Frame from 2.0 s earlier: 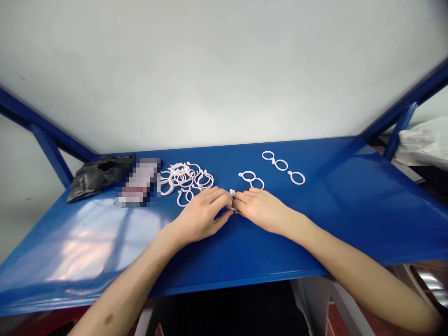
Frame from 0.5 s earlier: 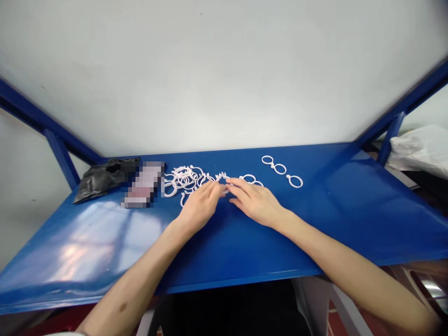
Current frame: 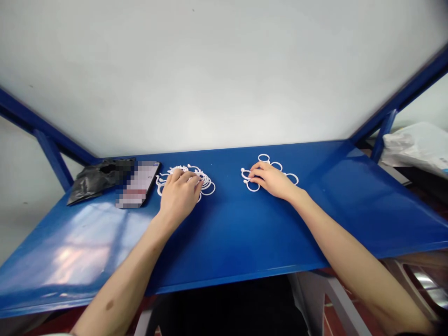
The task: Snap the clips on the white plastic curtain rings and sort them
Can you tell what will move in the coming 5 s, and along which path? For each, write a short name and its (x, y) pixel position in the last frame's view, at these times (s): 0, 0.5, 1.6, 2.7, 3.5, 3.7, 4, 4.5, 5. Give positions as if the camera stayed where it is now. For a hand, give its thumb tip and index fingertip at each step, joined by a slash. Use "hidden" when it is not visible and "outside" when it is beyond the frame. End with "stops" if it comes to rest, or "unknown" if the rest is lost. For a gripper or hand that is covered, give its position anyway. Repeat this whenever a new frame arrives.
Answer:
white curtain ring: (249, 175) (251, 182) (241, 172) (239, 176) (229, 186) (229, 189) (227, 192) (226, 191) (225, 188)
white curtain ring: (253, 186) (253, 186) (241, 180) (233, 186) (230, 188) (229, 189) (227, 192) (226, 192) (225, 188)
white curtain ring: (264, 158) (264, 158) (241, 170) (239, 175) (230, 185) (229, 187) (227, 191) (226, 190) (225, 187)
left hand: (203, 181)/(204, 182) (212, 185)/(214, 187) (220, 195)/(225, 191) (216, 190)/(223, 190) (219, 193)/(226, 194) (224, 198)/(227, 195) (228, 198)/(222, 204) (227, 197)/(221, 206) (220, 193)/(222, 202)
right hand: (250, 178)/(247, 179) (259, 187)/(258, 190) (243, 179)/(240, 179) (238, 185)/(239, 185) (229, 195)/(228, 195) (231, 196)/(230, 196) (230, 199)/(232, 200) (230, 197)/(231, 199) (229, 193)/(230, 197)

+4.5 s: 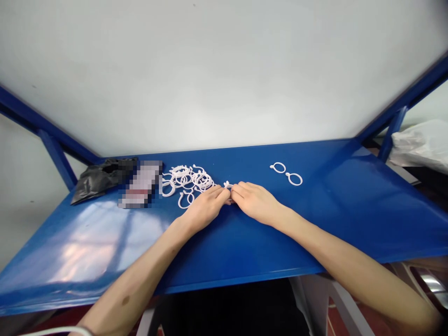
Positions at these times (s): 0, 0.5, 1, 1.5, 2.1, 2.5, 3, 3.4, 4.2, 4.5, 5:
pile of white curtain rings: (186, 182) (186, 182) (186, 182) (186, 182) (186, 182) (186, 182) (186, 182) (186, 182) (204, 183) (210, 184) (210, 185)
white curtain ring: (279, 168) (279, 168) (279, 168) (279, 167) (238, 197) (230, 195) (230, 196) (222, 185) hidden hidden hidden
white curtain ring: (295, 179) (295, 179) (295, 179) (281, 167) (239, 197) (230, 195) (230, 196) (222, 185) hidden hidden hidden
left hand: (229, 198)/(224, 206) (223, 193)/(224, 202) (210, 183)/(213, 180) (210, 182)/(213, 182) (242, 210)/(238, 208) (227, 201)/(227, 205) (230, 200)/(225, 207) (221, 193)/(224, 197) (207, 181)/(197, 167) (217, 188)/(213, 168) (205, 178)/(195, 167)
right hand: (232, 198)/(234, 199) (232, 193)/(232, 197) (295, 172)/(291, 170) (284, 162)/(281, 160) (239, 197)/(241, 202) (232, 199)/(226, 190) (234, 199)/(236, 201) (230, 198)/(223, 189) (230, 199)/(229, 183) (224, 206)/(225, 176) (224, 206)/(222, 180)

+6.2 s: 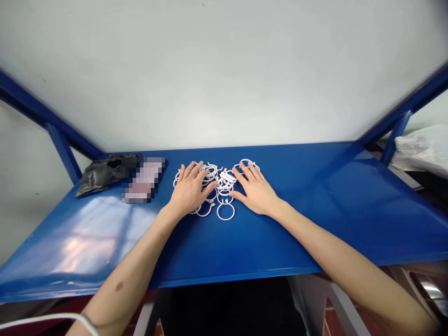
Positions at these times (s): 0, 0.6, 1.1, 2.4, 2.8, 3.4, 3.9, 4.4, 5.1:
pile of white curtain rings: (216, 184) (216, 183) (216, 182) (204, 179) stops
white curtain ring: hidden hidden hidden (245, 171) (244, 177) (242, 181) (234, 187) stops
left hand: (215, 182)/(209, 172) (218, 193)/(215, 171) (209, 189)/(216, 169) (199, 174)/(194, 167) (199, 174)/(195, 167) (207, 175)/(209, 163) (225, 192)/(230, 183) (225, 191)/(232, 183) (220, 189)/(231, 180)
right hand: (227, 192)/(233, 168) (229, 190)/(233, 169) (230, 190)/(233, 168) (244, 183)/(252, 165) (248, 182)/(247, 182) (246, 186)/(247, 185) (241, 193)/(242, 192) (238, 198)/(240, 198) (237, 195)/(239, 194)

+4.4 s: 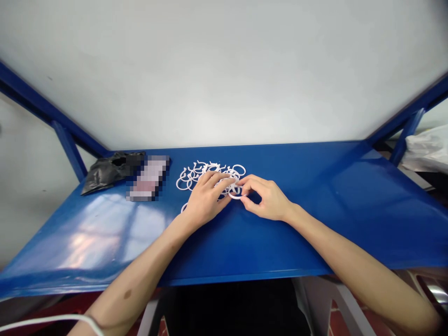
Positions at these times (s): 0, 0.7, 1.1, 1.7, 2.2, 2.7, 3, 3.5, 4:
white curtain ring: (236, 191) (237, 188) (235, 188) (235, 193) (235, 197) (280, 171) stops
left hand: (229, 190)/(236, 182) (225, 188)/(236, 179) (229, 184)/(229, 183) (231, 189)/(233, 193) (230, 192)/(233, 198) (234, 196)/(238, 190) (234, 199)/(237, 199) (233, 189)/(231, 183) (229, 191)/(233, 194)
right hand: (243, 198)/(245, 197) (242, 195)/(244, 193) (238, 198)/(234, 194) (241, 192)/(235, 192) (241, 196)/(236, 200) (285, 164)/(279, 162) (250, 179)/(254, 183) (245, 186)/(247, 186) (240, 195)/(240, 199)

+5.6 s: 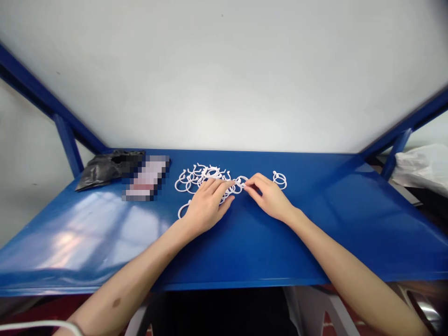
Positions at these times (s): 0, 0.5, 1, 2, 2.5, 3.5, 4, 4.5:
white curtain ring: (239, 186) (237, 193) (235, 202) (272, 173) stops
white curtain ring: (242, 174) (242, 174) (242, 174) (242, 183) (244, 186) (234, 199) (270, 179) (269, 180)
left hand: (232, 195)/(236, 184) (235, 197)/(235, 196) (230, 196)/(239, 200) (227, 196)/(233, 187) (230, 195)/(232, 188) (226, 194)/(238, 192) (230, 195)/(232, 192) (228, 196)/(233, 191)
right hand: (247, 188)/(245, 189) (243, 195)/(240, 194) (239, 201)/(234, 207) (245, 190)/(244, 187) (243, 194)/(245, 193) (240, 202)/(232, 202) (270, 173)/(266, 173) (238, 199)/(238, 199)

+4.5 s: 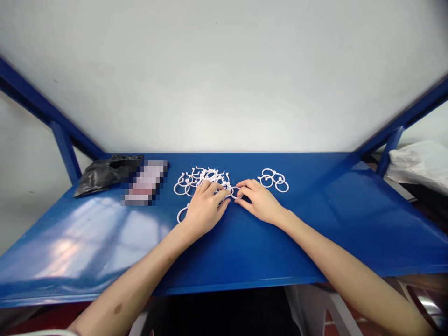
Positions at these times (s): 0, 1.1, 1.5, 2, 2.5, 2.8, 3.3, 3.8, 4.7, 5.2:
white curtain ring: (233, 193) (233, 201) (232, 196) (265, 178) stops
white curtain ring: hidden hidden hidden hidden (234, 191) (235, 192) (233, 198) (233, 200) (268, 183) (268, 183)
white curtain ring: hidden hidden hidden hidden hidden hidden hidden hidden (209, 218) (232, 198)
left hand: (227, 197)/(232, 193) (227, 197)/(229, 202) (228, 195)/(229, 197) (222, 195)/(224, 190) (230, 198)/(233, 199) (226, 191)/(228, 183) (230, 196)/(230, 197) (230, 199)/(230, 199) (206, 207)/(215, 205) (230, 197)/(226, 207)
right hand: (236, 200)/(237, 200) (239, 203)/(232, 201) (238, 198)/(232, 196) (264, 175)/(260, 174) (236, 200)/(231, 196) (237, 201)/(234, 201) (239, 199)/(234, 197) (237, 200)/(231, 200) (235, 202)/(231, 197) (235, 200)/(235, 193)

